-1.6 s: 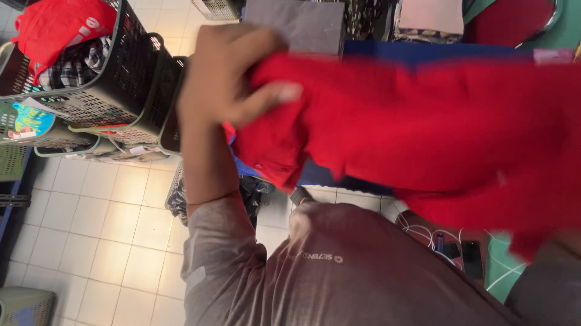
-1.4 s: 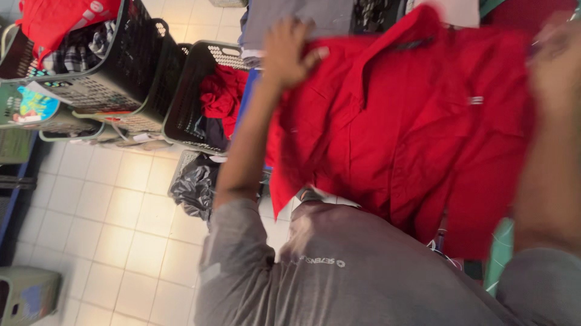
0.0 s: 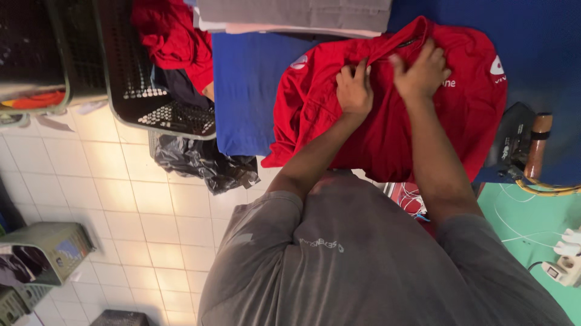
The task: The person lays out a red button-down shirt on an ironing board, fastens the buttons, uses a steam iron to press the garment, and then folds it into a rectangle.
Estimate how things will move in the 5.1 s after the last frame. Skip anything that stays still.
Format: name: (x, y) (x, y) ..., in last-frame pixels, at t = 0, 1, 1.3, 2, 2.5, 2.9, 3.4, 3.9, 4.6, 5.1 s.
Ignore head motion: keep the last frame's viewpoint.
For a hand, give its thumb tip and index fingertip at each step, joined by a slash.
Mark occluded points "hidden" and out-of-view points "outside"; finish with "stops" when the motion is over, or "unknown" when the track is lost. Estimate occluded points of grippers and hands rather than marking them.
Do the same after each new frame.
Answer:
red button-down shirt: (386, 113) (403, 125) (400, 129) (405, 135) (406, 135) (399, 132) (385, 136) (385, 140) stops
left hand: (369, 71)/(366, 59) (364, 67)/(362, 58) (364, 70)/(367, 56) (364, 83)/(354, 80) (358, 83)/(353, 72) (363, 74)/(351, 74) (366, 130)/(365, 123) (366, 114)/(361, 111) (378, 117)/(368, 112) (359, 113)/(354, 114)
right hand: (398, 57)/(430, 39) (427, 95)/(448, 72) (437, 88)/(472, 67) (462, 105)/(466, 95) (469, 109)/(476, 106) (451, 99)/(457, 101) (393, 139)/(398, 125) (441, 133)/(450, 129) (391, 161)/(393, 158) (433, 142)/(415, 133)

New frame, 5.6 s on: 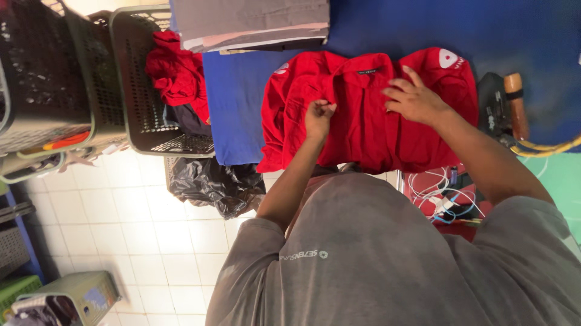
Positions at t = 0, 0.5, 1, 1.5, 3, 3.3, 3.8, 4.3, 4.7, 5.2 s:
red button-down shirt: (365, 116) (360, 122) (350, 113) (337, 122) (342, 126) (343, 122) (341, 120) (339, 122) (342, 127) (343, 132)
left hand: (334, 104)/(327, 101) (342, 108)/(342, 111) (344, 109)/(345, 112) (334, 111)/(336, 110) (338, 111)/(340, 109) (338, 115)/(340, 113) (342, 113)/(344, 111) (337, 112)/(344, 114) (344, 118)/(347, 118) (342, 122)/(345, 121)
right hand: (395, 107)/(388, 104) (347, 104)/(354, 108) (341, 104)/(347, 111) (333, 105)/(339, 112) (343, 103)/(344, 98) (340, 109)/(336, 98) (345, 118)/(329, 95) (345, 115)/(333, 89) (341, 124)/(328, 119) (337, 129)/(338, 127)

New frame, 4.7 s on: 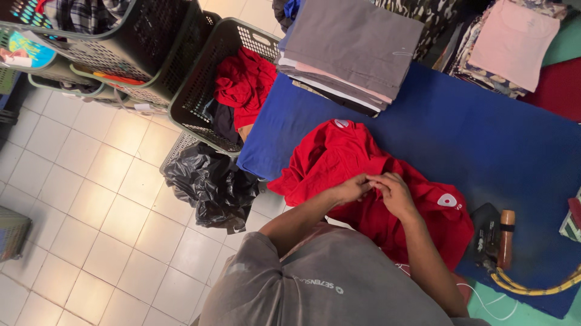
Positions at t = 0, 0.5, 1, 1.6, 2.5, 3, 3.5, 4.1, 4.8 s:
red button-down shirt: (372, 188) (373, 193) (372, 192) (375, 183) (364, 194) (380, 177) (390, 180) (397, 199) (413, 201)
left hand: (374, 183)/(375, 185) (372, 185)/(374, 186) (366, 190)/(369, 191) (374, 199)/(377, 197) (378, 193)/(383, 194) (386, 175)/(387, 184) (400, 176)/(405, 179) (389, 148)/(395, 145) (399, 163)/(408, 151)
right hand: (377, 184)/(370, 175) (375, 186)/(376, 184) (372, 188)/(377, 185) (379, 196)/(381, 189) (377, 192)/(377, 190) (384, 181)/(386, 180) (409, 168)/(418, 166) (437, 189)/(438, 189) (490, 235)/(500, 241)

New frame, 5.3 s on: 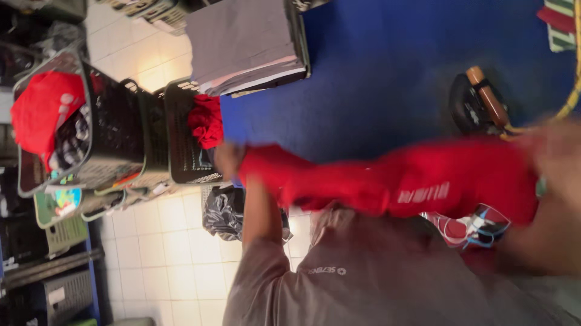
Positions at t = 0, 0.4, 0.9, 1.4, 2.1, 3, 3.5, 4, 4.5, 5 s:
red button-down shirt: (390, 181) (364, 101) (373, 109) (370, 104) (371, 105) (379, 116) (385, 117) (382, 113) stops
left hand: (272, 120)/(267, 111) (335, 117)/(332, 105) (345, 123)/(337, 104) (346, 97)/(343, 96) (361, 99)/(363, 99) (365, 100)/(365, 100) (363, 99)/(368, 100) (370, 105)/(368, 99) (360, 133)/(351, 114) (361, 152)/(355, 136)
right hand: (516, 110)/(524, 103) (388, 105)/(393, 100) (388, 122)/(387, 118) (378, 94)/(376, 95) (370, 93)/(367, 84) (372, 100)/(369, 92) (376, 100)/(377, 100) (376, 100)/(376, 97) (398, 126)/(404, 113) (382, 152)/(377, 147)

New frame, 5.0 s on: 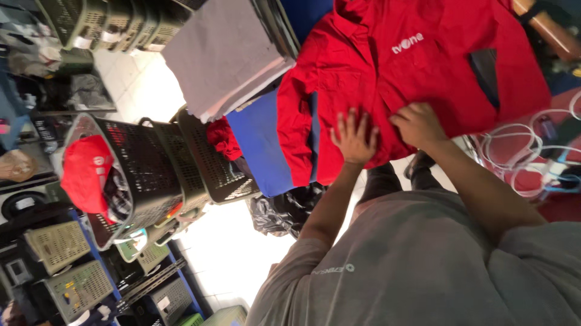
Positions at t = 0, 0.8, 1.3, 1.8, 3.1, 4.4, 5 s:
red button-down shirt: (386, 81) (397, 72) (393, 78) (394, 79) (394, 78) (386, 87) (382, 81)
left hand: (374, 129)/(363, 114) (378, 115)/(376, 115) (387, 108)/(390, 105) (394, 109)/(392, 109) (391, 115)/(388, 107) (367, 154)/(365, 149) (336, 135)/(330, 136)
right hand: (397, 123)/(391, 119) (405, 107)/(403, 105) (403, 109)/(396, 110) (398, 108)/(388, 92) (398, 109)/(395, 108) (407, 138)/(396, 131) (446, 82)/(452, 80)

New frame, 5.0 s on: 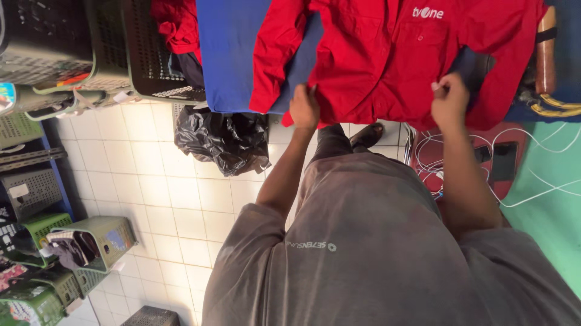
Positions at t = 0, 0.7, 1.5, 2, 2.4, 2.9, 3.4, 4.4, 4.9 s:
red button-down shirt: (386, 50) (387, 50) (387, 55) (385, 50) (378, 59) (377, 60) (381, 60) (386, 59) (387, 59)
left hand: (313, 86)/(306, 84) (347, 87)/(342, 76) (352, 81)/(342, 68) (333, 81)/(334, 78) (327, 133)/(323, 126) (347, 116)/(351, 109) (347, 116)/(351, 107) (345, 109)/(348, 109) (346, 110)/(349, 109)
right hand: (437, 82)/(444, 82) (390, 102)/(390, 103) (389, 102)/(386, 101) (391, 118)/(389, 119) (369, 132)/(367, 132) (361, 116)/(353, 107) (359, 111)/(358, 100) (356, 112)/(353, 103) (358, 109)/(353, 106)

